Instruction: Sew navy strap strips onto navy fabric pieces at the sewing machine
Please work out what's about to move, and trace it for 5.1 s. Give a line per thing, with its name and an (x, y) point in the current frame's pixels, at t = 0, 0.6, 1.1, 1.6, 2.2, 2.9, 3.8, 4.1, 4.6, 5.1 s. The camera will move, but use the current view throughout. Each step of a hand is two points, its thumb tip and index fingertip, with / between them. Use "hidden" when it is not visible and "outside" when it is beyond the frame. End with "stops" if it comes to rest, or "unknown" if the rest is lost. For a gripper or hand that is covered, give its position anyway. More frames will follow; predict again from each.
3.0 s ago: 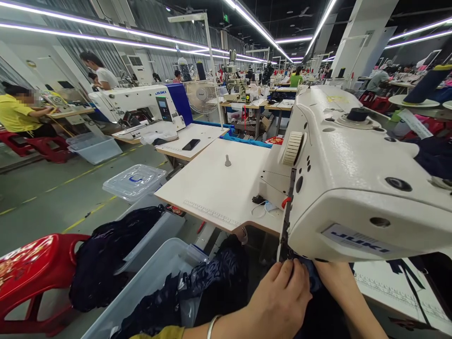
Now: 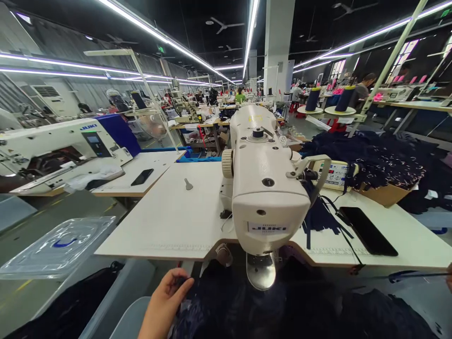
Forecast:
navy patterned fabric garment: (254, 311) (278, 326) (276, 335) outside (281, 335) (276, 326) (282, 337) (280, 325) (277, 315) (281, 311)
navy strap with metal slider: (312, 270) (282, 290) (274, 296) (278, 303) (278, 315) (276, 281) (297, 297) (280, 270) (272, 264) (274, 264)
left hand: (195, 279)/(187, 276) (263, 297)/(266, 284) (266, 303)/(267, 305) (269, 314)/(277, 318) outside (275, 301)/(261, 294) (277, 313)/(278, 300) (266, 299)/(267, 313) (267, 303)/(270, 281) (265, 299)/(274, 284)

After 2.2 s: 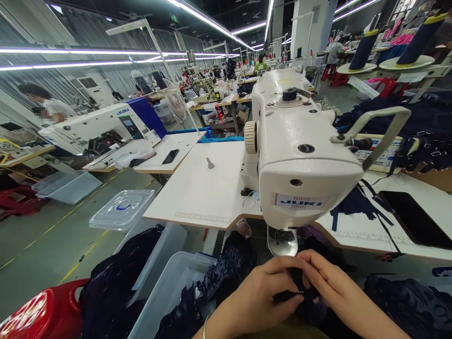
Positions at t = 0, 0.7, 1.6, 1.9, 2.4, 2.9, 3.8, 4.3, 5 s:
navy patterned fabric garment: (300, 297) (296, 289) (300, 298) (299, 289) (297, 281) (301, 278) (305, 278) (299, 290) (301, 295)
navy strap with metal slider: (298, 281) (297, 253) (319, 270) (302, 244) (293, 238) (295, 238) (296, 236) (313, 253) (325, 269)
left hand: (302, 301)/(304, 304) (296, 269)/(281, 261) (296, 279)/(299, 269) (285, 266)/(286, 277) (287, 269)/(291, 252) (285, 266)/(294, 255) (292, 265)/(295, 253) (294, 258)/(292, 254) (295, 262)/(295, 266)
right hand: (304, 261)/(297, 269) (309, 268)/(301, 263) (303, 275)/(302, 278) (297, 257)/(294, 256) (290, 236)/(292, 232) (294, 229)/(290, 220) (297, 239)/(301, 245) (302, 262)/(300, 262) (305, 270)/(299, 272)

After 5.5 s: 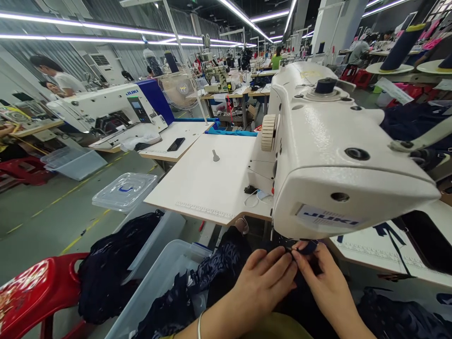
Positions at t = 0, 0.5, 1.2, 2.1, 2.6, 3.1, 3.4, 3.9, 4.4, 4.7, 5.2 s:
navy patterned fabric garment: (300, 299) (308, 290) (309, 284) (303, 270) (312, 272) (280, 276) (280, 282) (301, 299) (310, 294) (308, 301) (288, 286)
navy strap with metal slider: (307, 248) (297, 245) hidden hidden hidden hidden hidden hidden hidden hidden hidden
left hand: (292, 280)/(297, 265) (287, 272)/(298, 261) (296, 268)/(294, 246) (296, 264)/(289, 243) (294, 262)/(293, 243) (240, 262)/(247, 270) (230, 257)/(242, 249) (288, 280)/(285, 286) (301, 299)/(300, 285) (314, 336)/(302, 270) (278, 260)/(289, 250)
right hand: (296, 251)/(297, 248) (301, 234)/(296, 235) (296, 222)/(291, 226) (306, 225)/(301, 229) unknown

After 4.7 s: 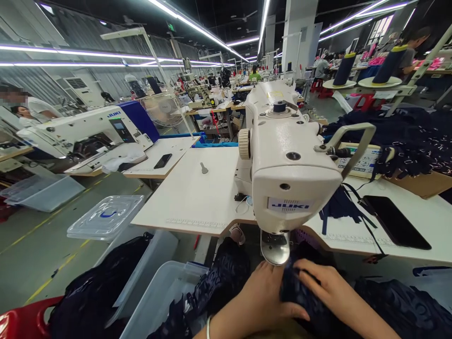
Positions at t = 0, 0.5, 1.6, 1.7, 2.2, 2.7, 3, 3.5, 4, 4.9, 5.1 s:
navy patterned fabric garment: (300, 294) (280, 281) (296, 277) (296, 276) (294, 275) (295, 275) (298, 271) (292, 275) (294, 274) stops
left hand: (310, 327)/(293, 265) (268, 258)/(277, 247) (274, 257)/(278, 240) (274, 257)/(279, 239) (274, 257)/(277, 239) (274, 256)/(279, 240) (293, 275)/(282, 241) (280, 266)/(281, 245) (280, 260)/(280, 241) (278, 264)/(277, 241) (280, 264)/(279, 241)
right hand: (298, 277)/(290, 278) (281, 246)/(280, 247) (287, 226)/(285, 234) (287, 227)/(284, 233) (286, 228)/(282, 229) (287, 228)/(283, 233) (287, 227)/(287, 237) (287, 232)/(285, 232) (286, 230)/(288, 237) (289, 230)/(285, 225) (290, 233)/(287, 230)

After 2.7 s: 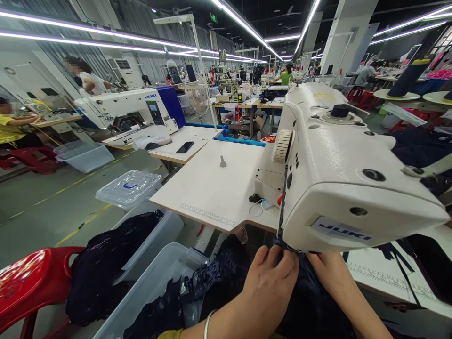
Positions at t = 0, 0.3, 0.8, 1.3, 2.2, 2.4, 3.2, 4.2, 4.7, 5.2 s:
navy patterned fabric garment: (309, 298) (315, 294) (308, 297) (310, 297) (307, 290) (306, 292) (325, 327) (313, 308) (308, 302) (310, 301)
left hand: (289, 270)/(296, 254) (311, 298)/(302, 257) (296, 284)/(300, 262) (296, 277)/(299, 256) (293, 280)/(295, 255) (295, 281)/(297, 256) (335, 327)/(327, 306) (299, 279)/(307, 275) stops
right hand: (306, 244)/(299, 247) (307, 243)/(304, 253) (306, 248)/(303, 247) (305, 245)/(305, 253) (308, 246)/(302, 239) (307, 249)/(302, 245) (336, 325)/(323, 328) (318, 251)/(314, 254) (307, 249)/(308, 252) (307, 249)/(307, 248)

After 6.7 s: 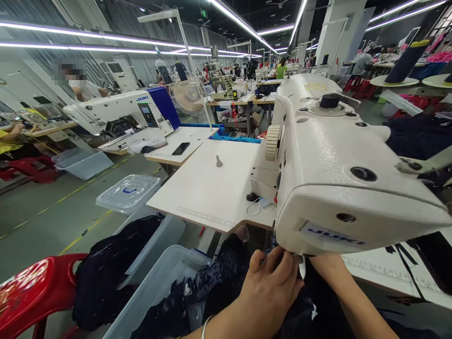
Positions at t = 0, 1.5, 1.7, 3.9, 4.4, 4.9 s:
navy patterned fabric garment: (311, 301) (306, 296) (309, 299) (302, 318) (300, 306) (305, 302)
left hand: (299, 277)/(299, 258) (305, 290)/(297, 261) (305, 287)/(298, 258) (297, 326)/(286, 333) (289, 292)/(305, 277) (296, 284)/(300, 262)

